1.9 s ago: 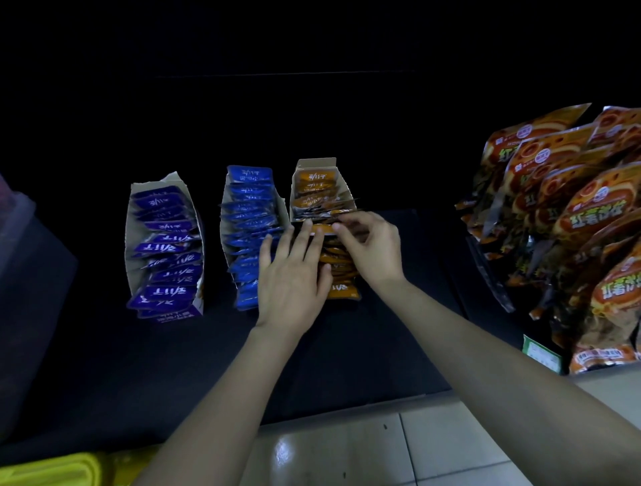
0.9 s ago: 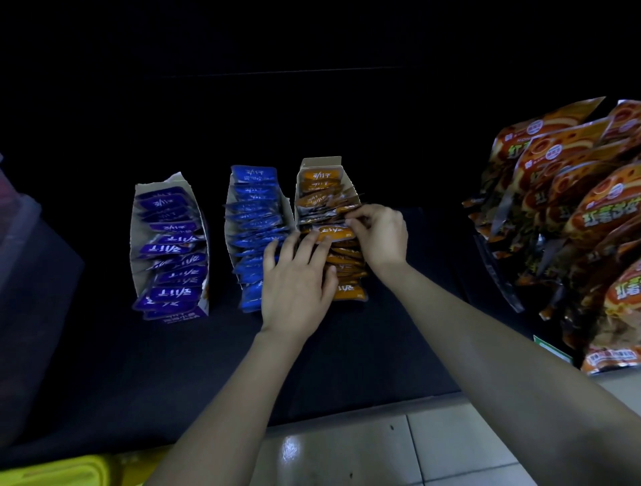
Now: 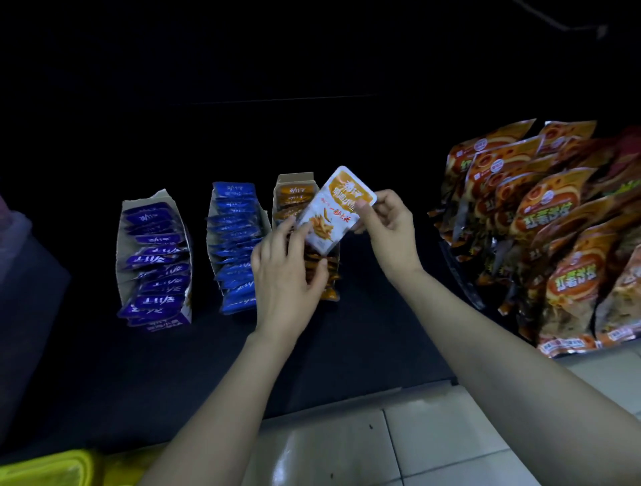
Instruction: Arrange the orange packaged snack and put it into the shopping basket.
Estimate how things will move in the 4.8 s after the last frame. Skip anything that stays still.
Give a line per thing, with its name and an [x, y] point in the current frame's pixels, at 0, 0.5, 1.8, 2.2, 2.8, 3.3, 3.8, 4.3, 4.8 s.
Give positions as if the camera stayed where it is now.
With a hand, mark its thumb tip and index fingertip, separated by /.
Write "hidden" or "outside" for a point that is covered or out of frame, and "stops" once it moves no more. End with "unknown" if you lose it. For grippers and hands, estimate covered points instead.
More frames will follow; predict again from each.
small orange and white snack packet: [335, 209] [314, 230] [328, 219] [313, 227] [301, 230] [298, 235] hidden hidden hidden
left hand: [322, 259]/[305, 224] [305, 241]/[309, 237] [313, 271]/[298, 241] [312, 271]/[296, 241] [313, 271]/[292, 246] [312, 271]/[293, 247] [311, 270]/[291, 235] [316, 270]/[297, 241] [317, 271]/[300, 240]
right hand: [359, 204]/[361, 209] [341, 221]/[344, 212] [351, 220]/[352, 209] [336, 228]/[331, 223] [322, 228]/[319, 222] [315, 235]/[314, 232] [310, 233]/[309, 230] [326, 225]/[322, 223] [332, 229]/[330, 229]

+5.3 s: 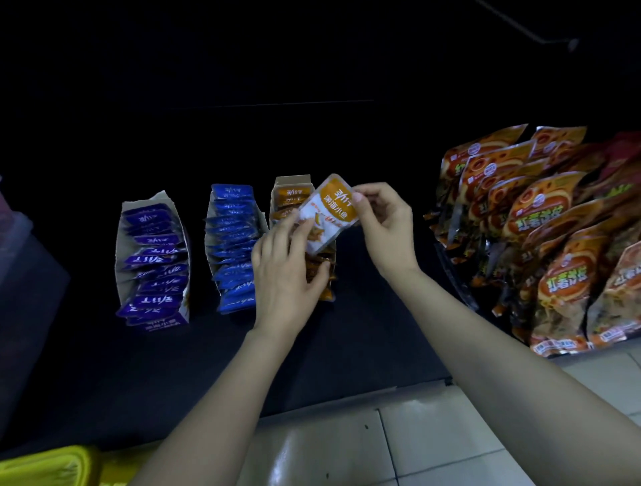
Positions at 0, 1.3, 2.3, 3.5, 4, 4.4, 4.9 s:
small orange and white snack packet: [327, 213] [327, 242] [304, 229] [300, 232] hidden hidden hidden
small orange and white snack packet: hidden hidden hidden hidden [297, 226] [307, 218] [305, 226]
left hand: [324, 261]/[307, 218] [323, 262]/[325, 245] [311, 267]/[298, 242] [298, 262]/[289, 236] [303, 263]/[290, 244] stops
right hand: [355, 195]/[350, 195] [336, 228]/[339, 233] [332, 225]/[325, 224] [308, 235]/[309, 220] [306, 229]/[307, 224] [321, 220]/[322, 223] [323, 230]/[326, 229]

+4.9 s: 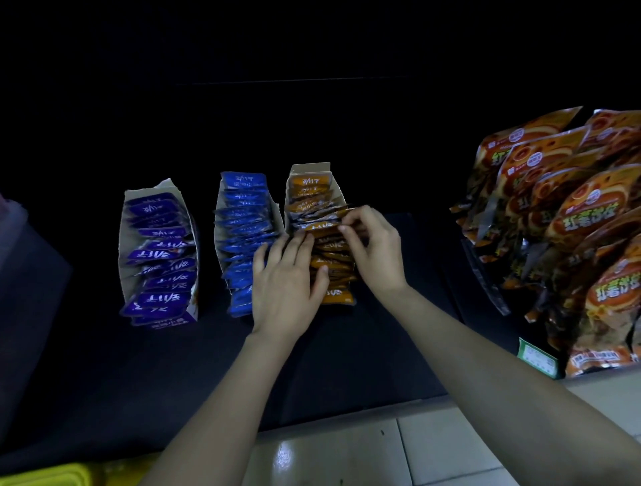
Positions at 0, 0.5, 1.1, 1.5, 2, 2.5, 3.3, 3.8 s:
small orange and white snack packet: [324, 220] [321, 219] [323, 218] [333, 215] [349, 228] [332, 240] [368, 202] [324, 217]
left hand: [321, 262]/[305, 237] [321, 261]/[305, 236] [322, 262]/[306, 235] [322, 262]/[306, 233] [336, 259]/[329, 221] [318, 242]/[329, 239] [332, 263]/[315, 223] [326, 271]/[311, 235]
right hand: [344, 226]/[347, 224] [343, 225]/[348, 221] [347, 222]/[349, 222] [364, 215]/[371, 217] [365, 211]/[368, 215] [355, 225]/[365, 214] [393, 201]/[392, 195] [351, 212]/[342, 208]

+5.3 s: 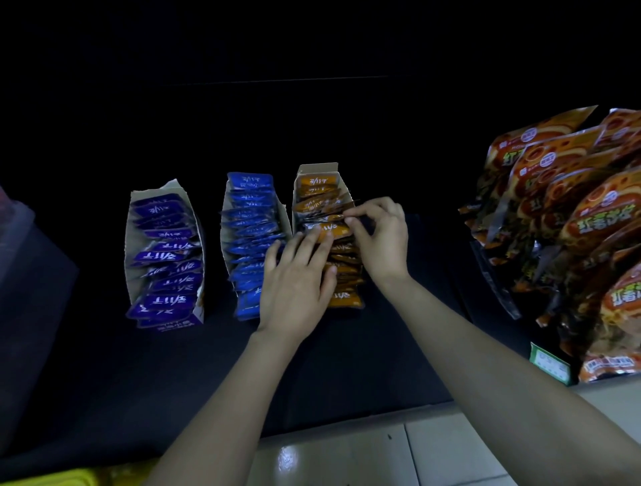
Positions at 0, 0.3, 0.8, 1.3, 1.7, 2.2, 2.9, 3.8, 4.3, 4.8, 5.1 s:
small orange and white snack packet: [327, 217] [332, 216] [360, 228] [347, 240] [350, 230] [367, 209] [328, 216] [325, 219] hidden hidden hidden
left hand: [330, 264]/[324, 234] [332, 262]/[323, 230] [353, 265]/[342, 223] [328, 236]/[330, 225] [336, 240]/[336, 221] [342, 261]/[327, 223] [332, 266]/[319, 230] [333, 263]/[317, 223] [332, 264]/[319, 231] stops
right hand: [350, 219]/[347, 214] [367, 216]/[361, 212] [377, 215]/[384, 221] [373, 219]/[378, 208] [373, 215]/[369, 213] [394, 205]/[389, 201] [350, 214]/[342, 210] [353, 208]/[344, 199] [337, 211]/[335, 204] [347, 208]/[345, 208] [354, 212]/[352, 206]

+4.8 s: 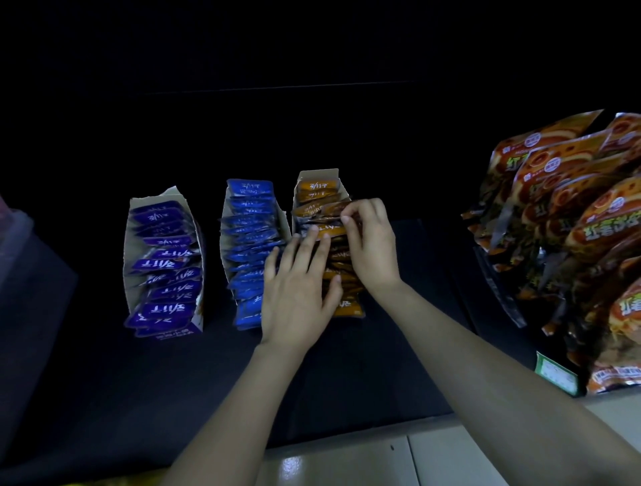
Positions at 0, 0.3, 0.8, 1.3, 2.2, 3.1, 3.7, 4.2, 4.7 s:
small orange and white snack packet: [324, 218] [327, 219] [335, 217] [363, 228] [353, 246] [365, 204] [328, 225] [320, 232] hidden
left hand: [333, 272]/[319, 236] [334, 272]/[318, 235] [335, 271]/[318, 233] [353, 275]/[342, 232] [338, 255]/[344, 241] [338, 272]/[319, 227] [332, 278]/[316, 248] [335, 275]/[315, 246] [336, 275]/[311, 229]
right hand: [348, 215]/[346, 215] [355, 219]/[353, 213] [370, 216]/[367, 212] [389, 214]/[390, 220] [381, 221]/[377, 218] [395, 200]/[393, 191] [353, 227]/[345, 222] [333, 232]/[333, 224] [339, 218]/[338, 213]

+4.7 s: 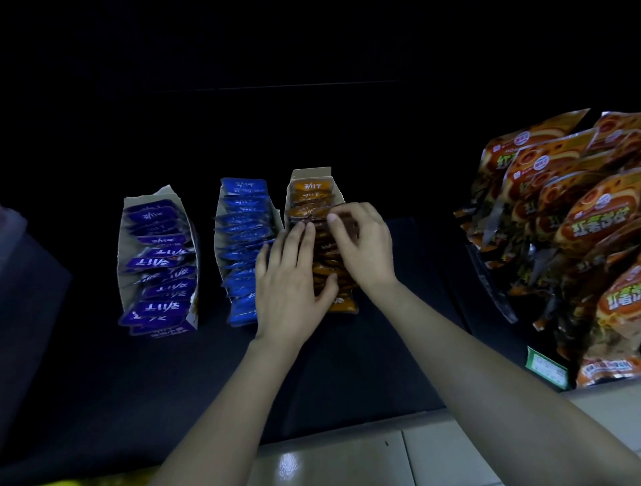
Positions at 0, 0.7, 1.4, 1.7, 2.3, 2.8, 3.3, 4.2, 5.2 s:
small orange and white snack packet: hidden [316, 218] [327, 225] [337, 214] [332, 234] [342, 229] [361, 213] [315, 222] [322, 222]
left hand: [329, 272]/[305, 227] [329, 273]/[310, 240] [331, 273]/[311, 234] [341, 271]/[319, 227] [315, 243]/[321, 236] [326, 248]/[328, 228] [344, 267]/[331, 233] [330, 271]/[309, 238] [334, 265]/[310, 226]
right hand: [332, 216]/[331, 211] [333, 211]/[334, 211] [347, 232]/[345, 229] [372, 213]/[369, 215] [361, 224]/[361, 204] [364, 215]/[361, 211] [390, 207]/[390, 205] [337, 223]/[335, 220] [348, 211]/[347, 207]

